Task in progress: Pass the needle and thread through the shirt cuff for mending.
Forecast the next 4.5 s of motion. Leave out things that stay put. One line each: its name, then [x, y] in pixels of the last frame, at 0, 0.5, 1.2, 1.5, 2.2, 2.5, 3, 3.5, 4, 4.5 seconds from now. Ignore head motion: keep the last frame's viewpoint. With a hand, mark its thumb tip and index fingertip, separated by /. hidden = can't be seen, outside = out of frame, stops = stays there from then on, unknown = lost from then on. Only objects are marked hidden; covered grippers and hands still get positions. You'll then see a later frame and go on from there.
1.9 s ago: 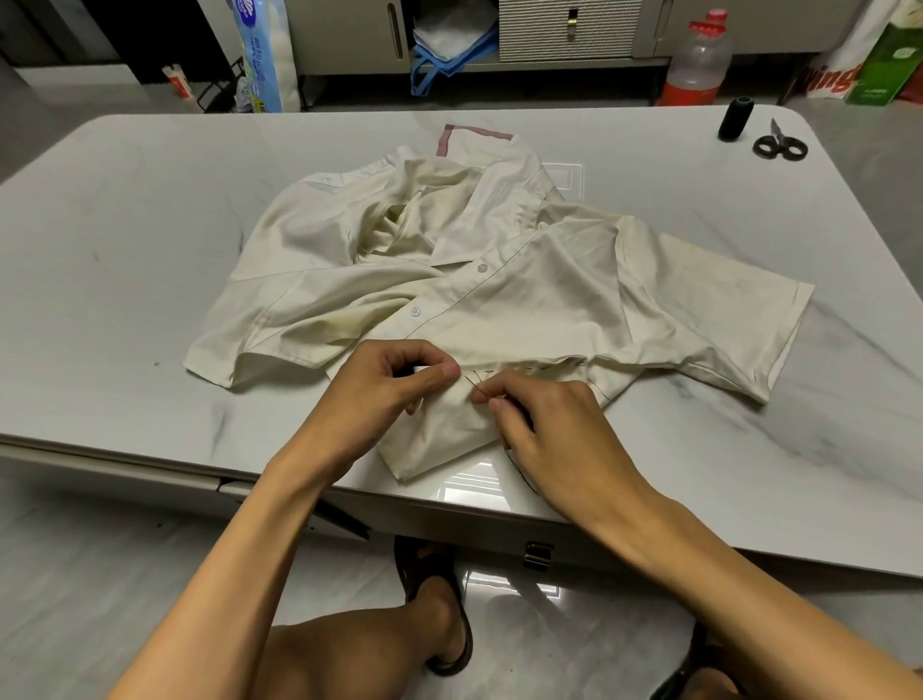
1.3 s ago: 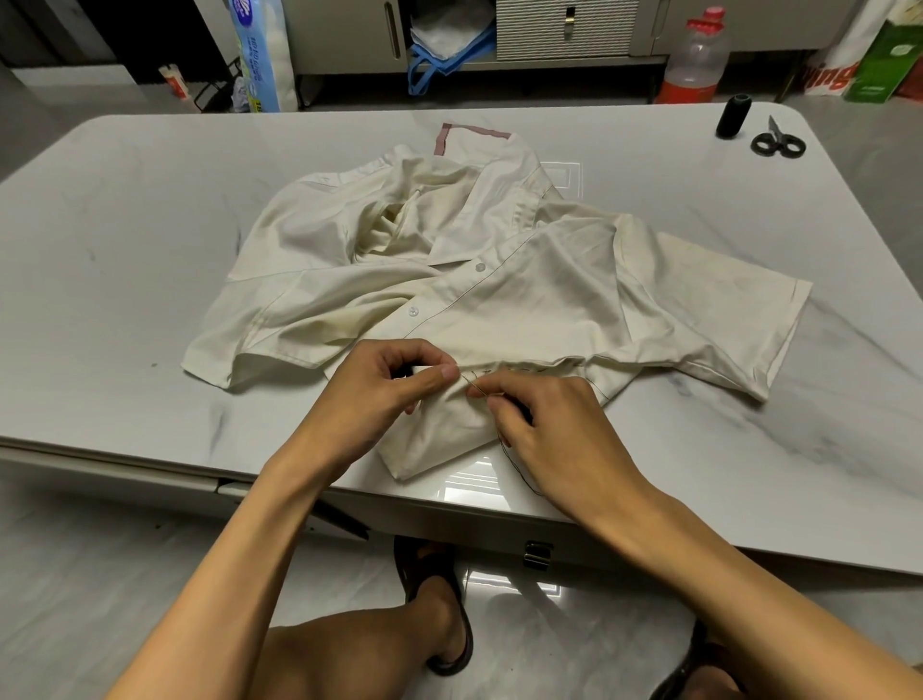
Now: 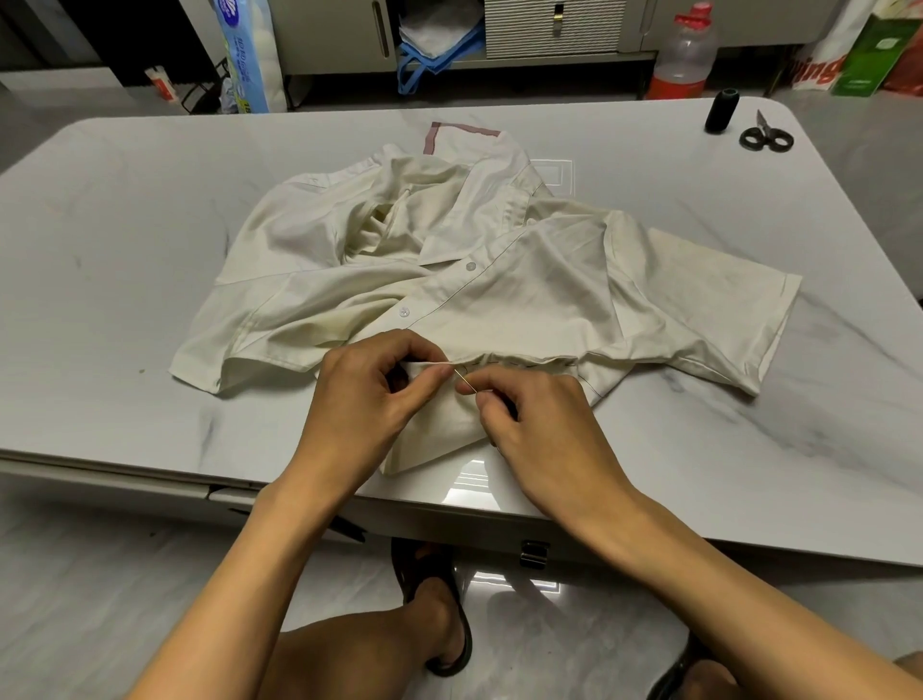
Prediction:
sewing needle with black thread: [466, 381] [464, 379] [465, 381] [466, 365] [460, 361] [466, 368] [463, 355] [469, 364] [471, 364] [517, 314]
left hand: [448, 367]/[446, 372] [447, 365]/[447, 367] [443, 365]/[440, 371] [463, 369]/[450, 375] [466, 376]/[445, 364] [451, 370]/[446, 365] [457, 376]/[456, 380] [458, 375]/[453, 374] [456, 373]/[449, 374] [462, 377]/[453, 381]
right hand: [483, 388]/[452, 380] [483, 386]/[452, 379] [481, 386]/[452, 380] [483, 381]/[478, 412] [479, 382]/[464, 395] [488, 385]/[478, 371] [477, 381]/[485, 374] [482, 356]/[473, 368] [471, 384]/[466, 392] [510, 333]/[507, 324]

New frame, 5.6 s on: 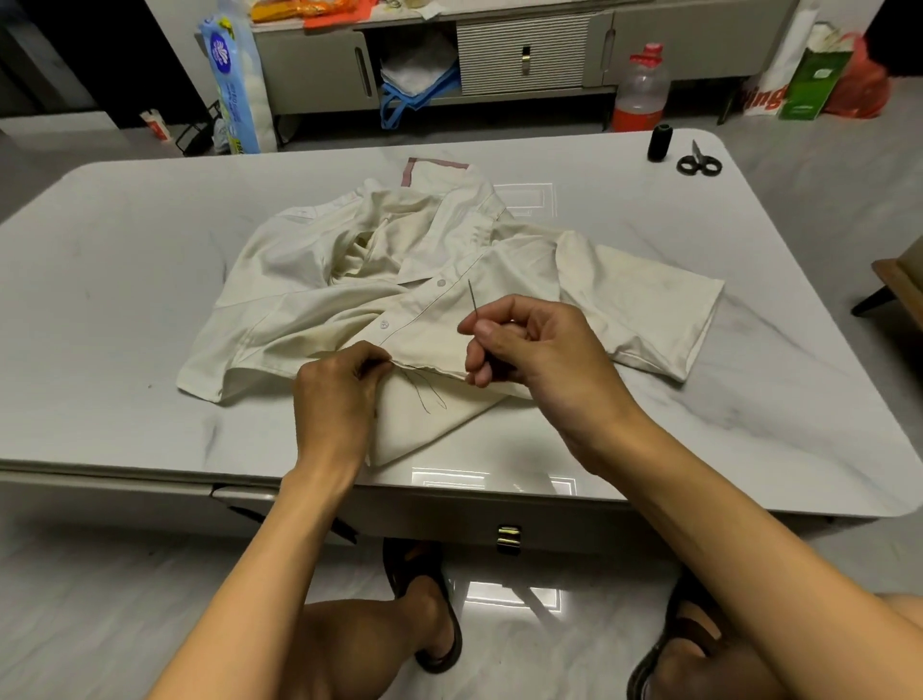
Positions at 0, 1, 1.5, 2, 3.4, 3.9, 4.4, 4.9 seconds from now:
sewing needle with black thread: [475, 303] [469, 322] [424, 368] [421, 394] [420, 406] [420, 393] [413, 412] [424, 395]
left hand: [386, 363]/[390, 359] [386, 378]/[383, 375] [381, 397]/[376, 391] [381, 396]/[380, 395] [394, 398]/[397, 392] [408, 395]/[406, 383] [416, 390]/[410, 381] [423, 383]/[413, 375]
right hand: [483, 330]/[464, 337] [481, 341]/[465, 350] [446, 375]/[431, 381] [437, 389]/[416, 388] [432, 400]/[411, 403] [435, 377]/[417, 378] [431, 381]/[427, 366] [439, 366]/[431, 354]

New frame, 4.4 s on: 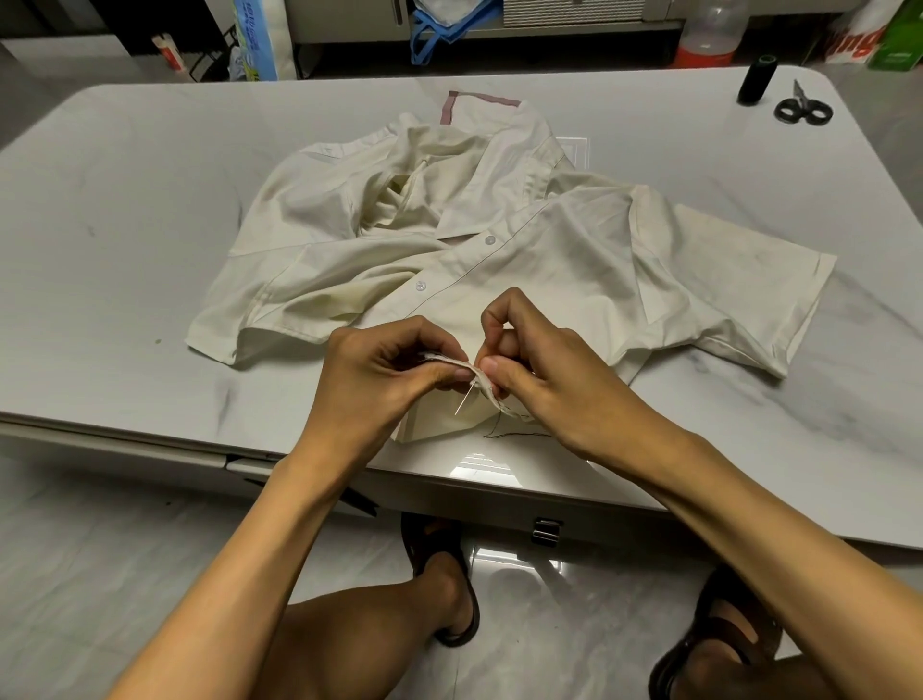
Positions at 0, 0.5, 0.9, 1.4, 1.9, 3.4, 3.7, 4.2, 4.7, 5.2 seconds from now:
sewing needle with black thread: [464, 398] [478, 378] [496, 341] [520, 291] [553, 251] [495, 335] [482, 353] [516, 322] [490, 329] [468, 361]
left hand: [468, 371]/[463, 360] [477, 363]/[467, 353] [470, 364]/[466, 353] [458, 345]/[455, 343] [450, 345]/[448, 343] [435, 336]/[435, 337] [429, 336]/[430, 334] [444, 342]/[450, 343] [439, 334]/[448, 340] [449, 347]/[450, 345]
right hand: [487, 362]/[486, 344] [499, 343]/[489, 329] [490, 365]/[482, 354] [542, 279]/[532, 280] [540, 269]/[525, 269] [503, 349]/[487, 360] [491, 362]/[475, 382] [526, 332]/[511, 347] [503, 340]/[494, 350] [487, 364]/[461, 373]

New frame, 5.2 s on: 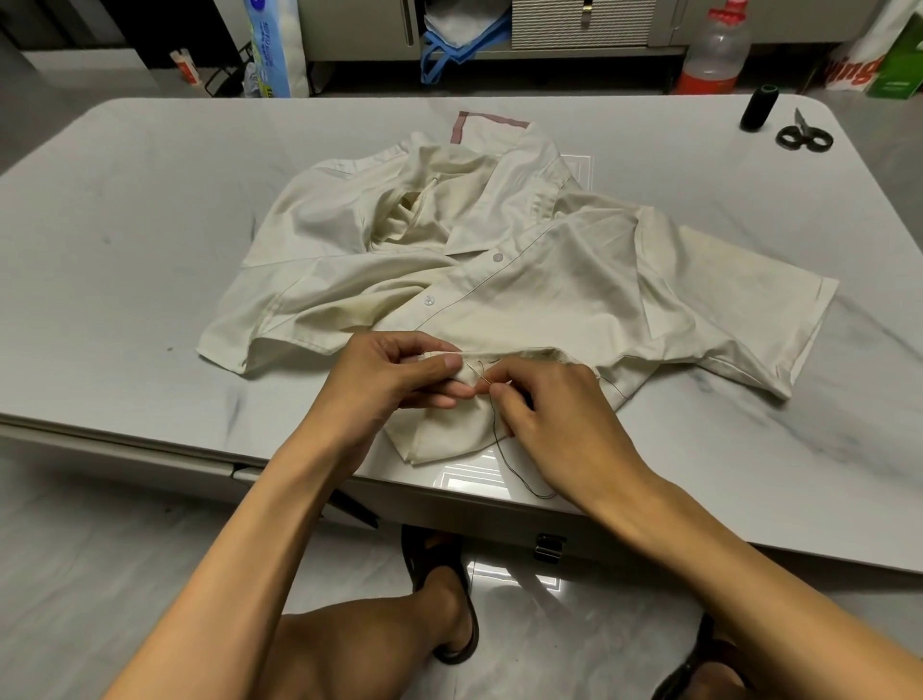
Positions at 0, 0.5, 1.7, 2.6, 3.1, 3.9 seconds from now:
sewing needle with black thread: [477, 377] [482, 377] [492, 362] [490, 340] [499, 336] [553, 271]
left hand: [459, 362]/[460, 360] [458, 363]/[459, 361] [474, 354]/[476, 349] [480, 368]/[483, 356] [483, 372]/[474, 362] [478, 363]/[475, 358]
right hand: [496, 380]/[470, 389] [497, 381]/[468, 388] [511, 368]/[500, 360] [504, 342]/[495, 351] [490, 351]/[488, 355] [555, 293]/[537, 286]

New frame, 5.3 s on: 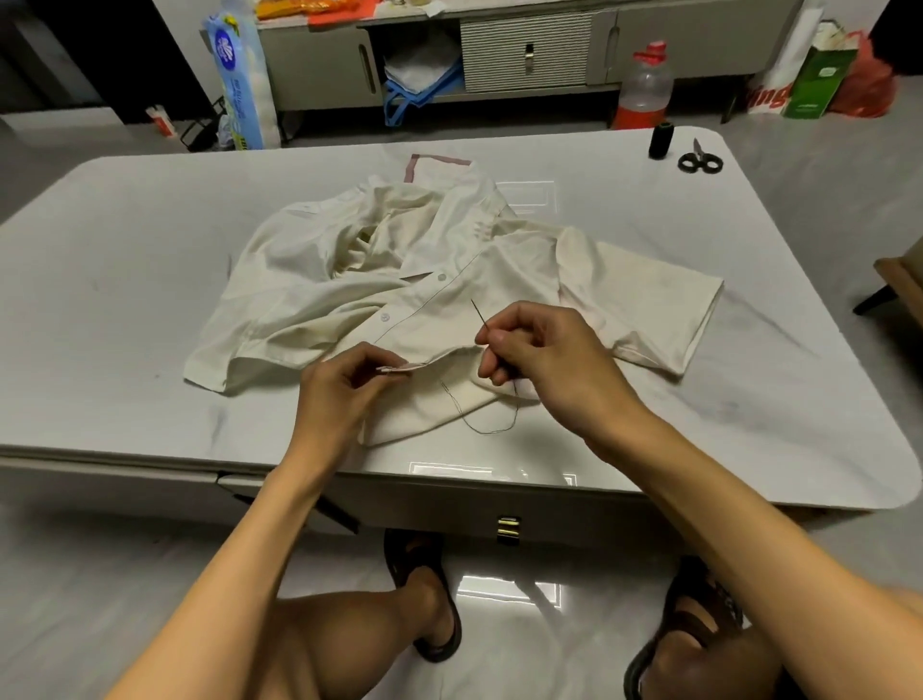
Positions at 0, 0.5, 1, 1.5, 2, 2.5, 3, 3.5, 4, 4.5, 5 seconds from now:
sewing needle with black thread: [480, 316] [422, 345] [428, 374] [421, 382] [421, 382] [421, 382] [427, 393] [417, 390] [413, 398] [410, 403] [414, 384]
left hand: [400, 380]/[401, 370] [386, 381]/[394, 382] [384, 394]/[387, 390] [380, 396]/[386, 391] [381, 393]/[386, 390] [384, 392]/[386, 390] [398, 395]/[400, 384] [401, 380]/[403, 372] [407, 385]/[412, 379] [409, 380]/[411, 375] [407, 360]/[408, 365]
right hand: [497, 335]/[483, 345] [440, 351]/[430, 358] [450, 367]/[429, 366] [442, 374]/[425, 375] [443, 374]/[423, 376] [441, 375]/[422, 375] [453, 381]/[426, 388] [432, 376]/[417, 381] [425, 377]/[422, 364] [425, 376]/[419, 364] [427, 368]/[420, 356]

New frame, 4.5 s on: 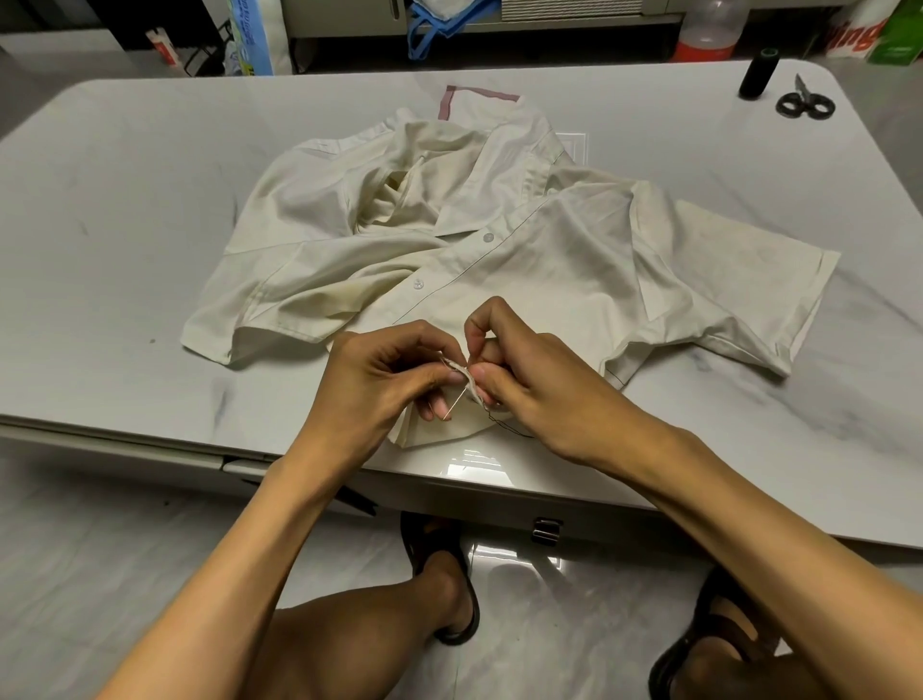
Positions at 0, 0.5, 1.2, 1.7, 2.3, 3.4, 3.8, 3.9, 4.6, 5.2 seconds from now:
sewing needle with black thread: [457, 400] [463, 377] [471, 347] [514, 261] [531, 242] [479, 329] [485, 310] [487, 312] [455, 356] [458, 355]
left hand: [454, 369]/[460, 365] [455, 344]/[454, 350] [458, 344]/[457, 348] [453, 339]/[452, 345] [431, 327]/[427, 333] [420, 327]/[423, 331] [427, 333]/[431, 342] stops
right hand: [477, 366]/[471, 352] [479, 356]/[471, 341] [481, 340]/[476, 339] [516, 281]/[502, 270] [540, 271]/[518, 282] [492, 345]/[474, 355] [491, 327]/[475, 340] [494, 325]/[479, 339] [476, 363]/[448, 369] [478, 362]/[450, 370]

